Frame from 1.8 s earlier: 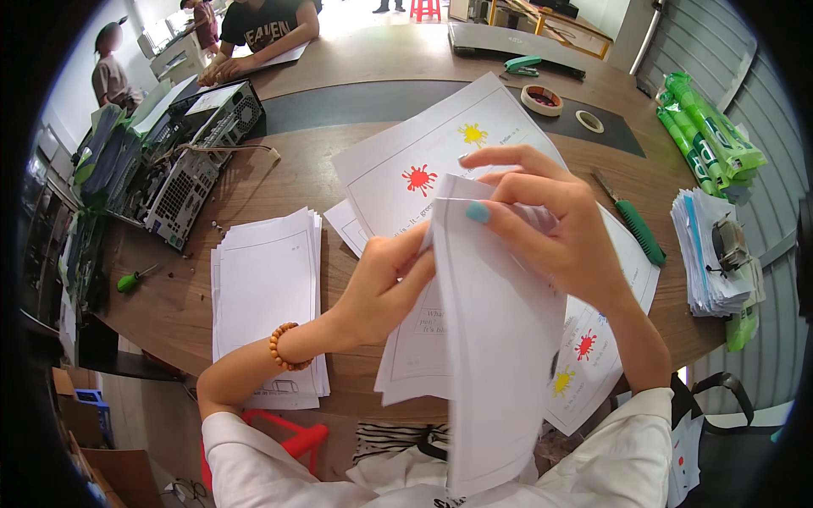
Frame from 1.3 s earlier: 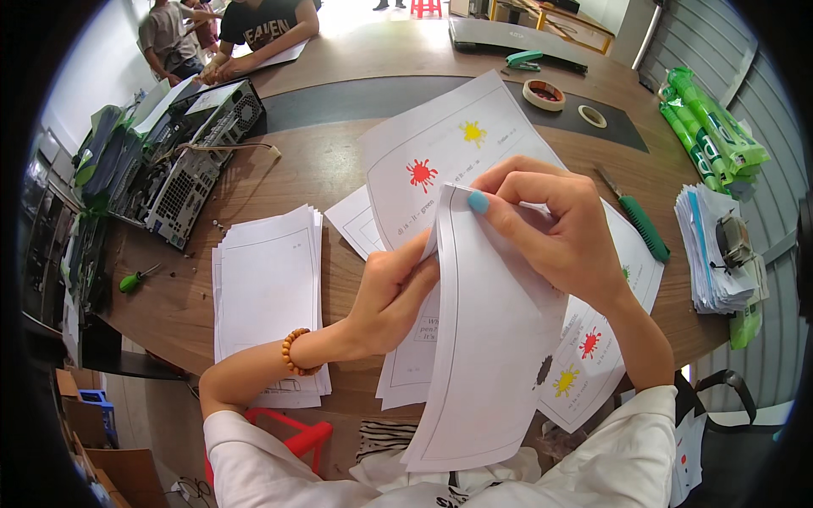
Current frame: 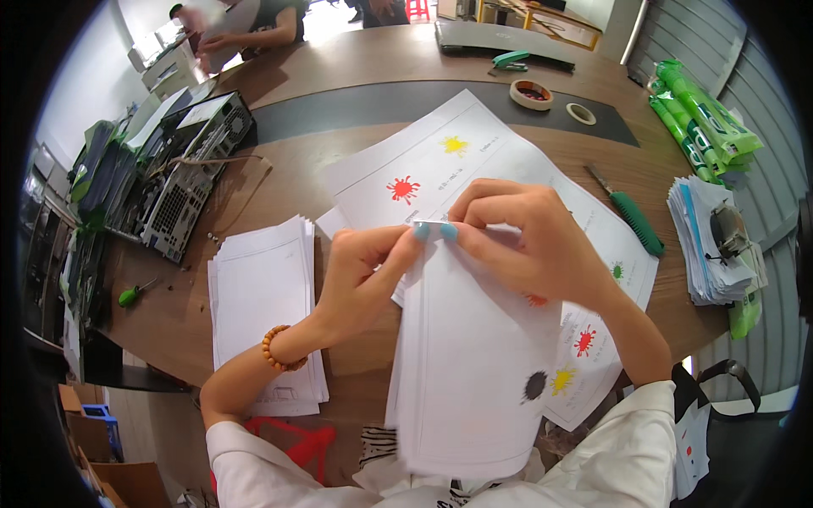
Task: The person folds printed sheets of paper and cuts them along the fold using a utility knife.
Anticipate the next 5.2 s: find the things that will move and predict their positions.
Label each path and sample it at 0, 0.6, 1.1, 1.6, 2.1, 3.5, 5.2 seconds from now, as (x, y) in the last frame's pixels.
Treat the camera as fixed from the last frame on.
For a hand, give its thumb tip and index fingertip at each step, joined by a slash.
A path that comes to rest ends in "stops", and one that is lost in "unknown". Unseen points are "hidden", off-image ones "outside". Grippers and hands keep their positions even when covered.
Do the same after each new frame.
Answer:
small folded sheet with paint splats: (476, 349) (451, 301) (459, 297) (470, 299) (482, 314) (481, 312) (472, 266)
left hand: (414, 227)/(418, 257) (390, 201)/(403, 222) (383, 202)/(385, 232) (393, 204)/(409, 210) (412, 215)/(425, 227) (430, 227)/(433, 226) (396, 208)/(404, 213)
right hand: (469, 227)/(478, 232) (510, 208)/(517, 219) (474, 188)/(467, 187) (478, 194)/(473, 191) (482, 218)/(478, 215) (490, 208)/(490, 228) (531, 227)/(542, 248)

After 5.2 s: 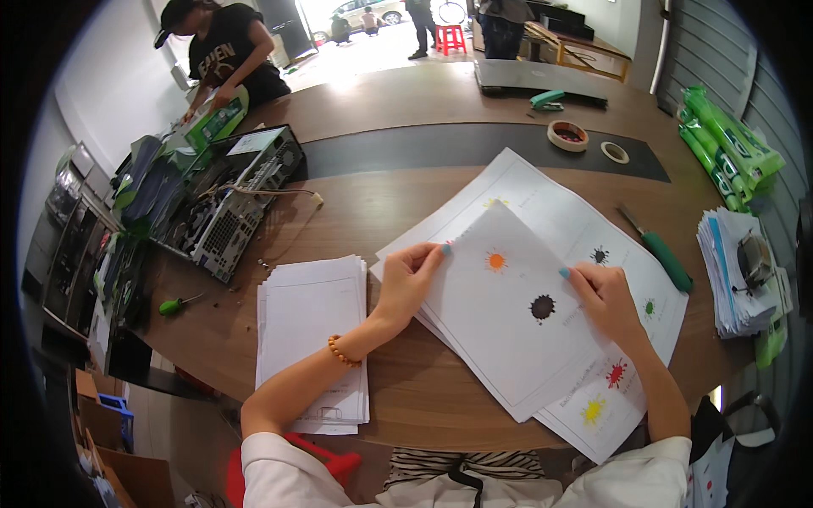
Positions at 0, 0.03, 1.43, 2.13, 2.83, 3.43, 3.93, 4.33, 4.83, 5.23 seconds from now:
small folded sheet with paint splats: (511, 305) (508, 302) (518, 228) (521, 270) (522, 274) stops
green utility knife: (658, 251) (658, 251) (658, 251) (637, 268) (607, 368) (618, 358) (611, 352) (622, 352) (617, 336) (620, 328)
left hand: (441, 248)/(448, 253) (437, 246)/(444, 250) (434, 284)/(460, 271) (470, 326)/(510, 319) (476, 333)/(516, 330) (472, 344)/(509, 342) (471, 340)/(513, 342) (469, 340)/(512, 344) (471, 341)/(513, 344) (472, 353)/(506, 341)
right hand: (567, 268)/(577, 288) (567, 269)/(577, 288) (653, 227)/(657, 198) (660, 299)/(667, 275) (626, 398)/(636, 373) (632, 386)/(643, 358) (628, 384)/(637, 354) (639, 379)/(648, 349) (637, 358)/(642, 329) (642, 351)/(646, 321)

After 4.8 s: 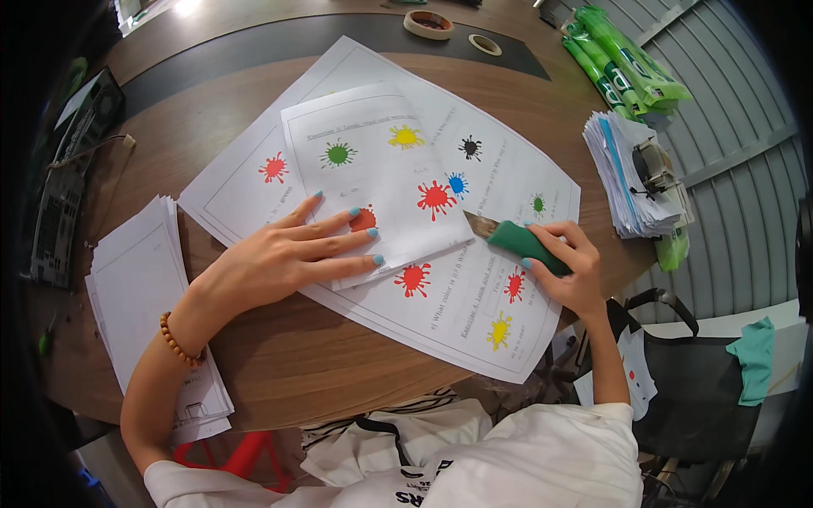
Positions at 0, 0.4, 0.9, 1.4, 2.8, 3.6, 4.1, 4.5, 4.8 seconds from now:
small folded sheet with paint splats: (375, 182) (370, 179) (365, 181) hidden (353, 196) (353, 193) (350, 193) (351, 186) (339, 193)
green utility knife: (512, 239) (510, 228) (504, 241) (494, 221) (471, 175) (420, 106) (456, 105) (452, 131) (445, 106)
left hand: (324, 269)/(376, 264) (328, 285)/(367, 262) (406, 227)/(404, 160) unknown
right hand: (532, 261)/(534, 228) (537, 253)/(538, 219) (526, 265)/(529, 234) (517, 244)/(522, 213) (491, 197)/(489, 164) (437, 120)/(436, 95) (466, 136)/(459, 150) (446, 210)/(455, 193) (447, 165)/(451, 149)

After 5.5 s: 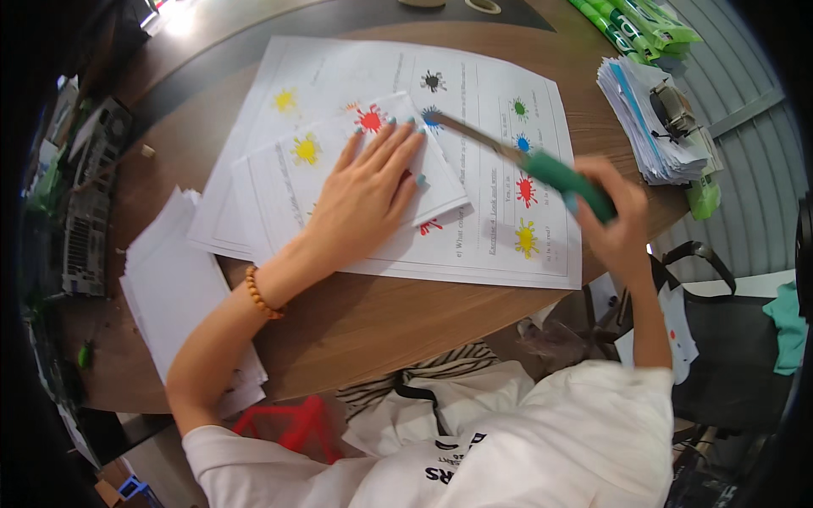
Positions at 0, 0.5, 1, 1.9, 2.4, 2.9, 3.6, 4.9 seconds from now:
green utility knife: (533, 163) (531, 262) (528, 264) (508, 196) (489, 81) (556, 254) (527, 227) (447, 74)
left hand: (406, 178)/(417, 132) (396, 175)/(418, 128) (406, 176)/(412, 131) (419, 195)/(412, 132) (435, 211)/(412, 130) (420, 214)/(413, 130) (420, 204)/(404, 134) (434, 198)/(396, 103)
right hand: (565, 199)/(576, 173) (556, 293)/(572, 267) (558, 295)/(572, 268) (532, 225)/(547, 198) (513, 100)/(526, 87) (585, 285)/(596, 258) (551, 254)/(562, 228) (437, 117)/(436, 108)

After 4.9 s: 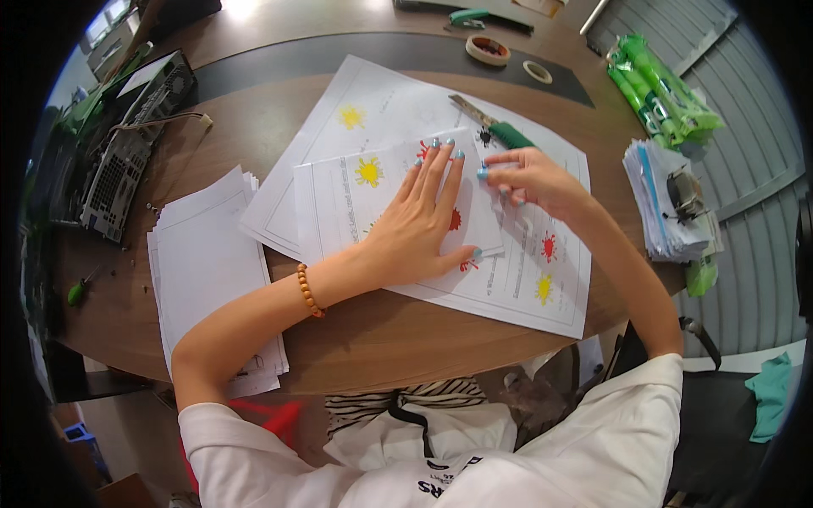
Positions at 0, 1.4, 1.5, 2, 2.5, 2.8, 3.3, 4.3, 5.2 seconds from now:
small folded sheet with paint splats: (394, 207) (201, 292) (197, 297) (218, 289) stops
large worksheet with paint splats: (476, 210) (476, 210) (476, 210) (476, 210) (476, 210) (476, 210) (464, 174) (454, 197) (446, 194)
green utility knife: (497, 127) (497, 127) (497, 127) (497, 127) (495, 132) (572, 144) (606, 161) stops
right hand: (484, 175)/(481, 166) (254, 349)/(223, 332) (247, 358)/(216, 340) (253, 363)/(235, 341) (499, 149)/(512, 134) (564, 149)/(577, 146) (550, 134)/(561, 123) (549, 156)/(557, 162) (520, 210)/(500, 188)

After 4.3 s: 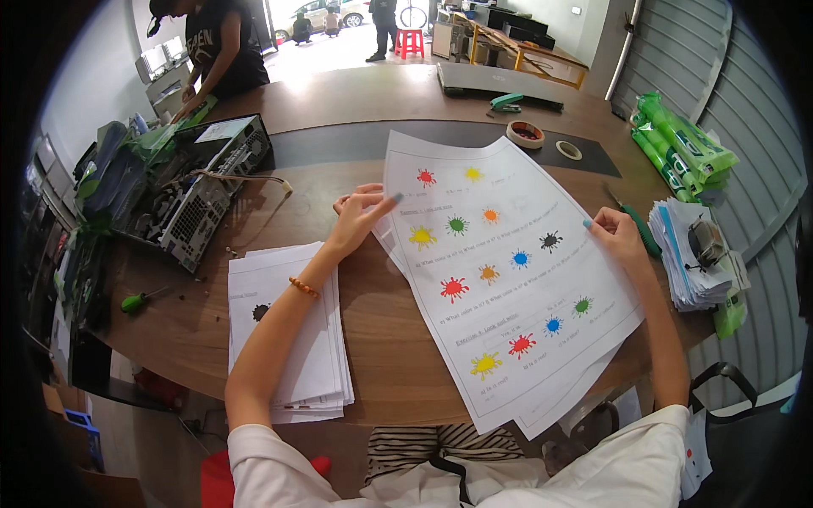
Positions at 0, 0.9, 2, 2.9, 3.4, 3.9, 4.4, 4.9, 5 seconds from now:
large worksheet with paint splats: (502, 267) (497, 264) (488, 260) (478, 250) (476, 248) (478, 246) (480, 248) stops
left hand: (389, 206)/(385, 204) (377, 208)/(401, 176) (465, 324)/(505, 288) (393, 223)/(382, 219) (391, 223)/(385, 223) (388, 221)/(381, 218) (423, 208)/(420, 175) (480, 306)/(502, 277) (482, 311)/(502, 278)
right hand: (584, 226)/(591, 230) (557, 274)/(540, 257) (533, 322)/(524, 299) (534, 316)/(518, 296) (530, 312)/(517, 290) (526, 312)/(513, 290) (525, 313)/(513, 289) stops

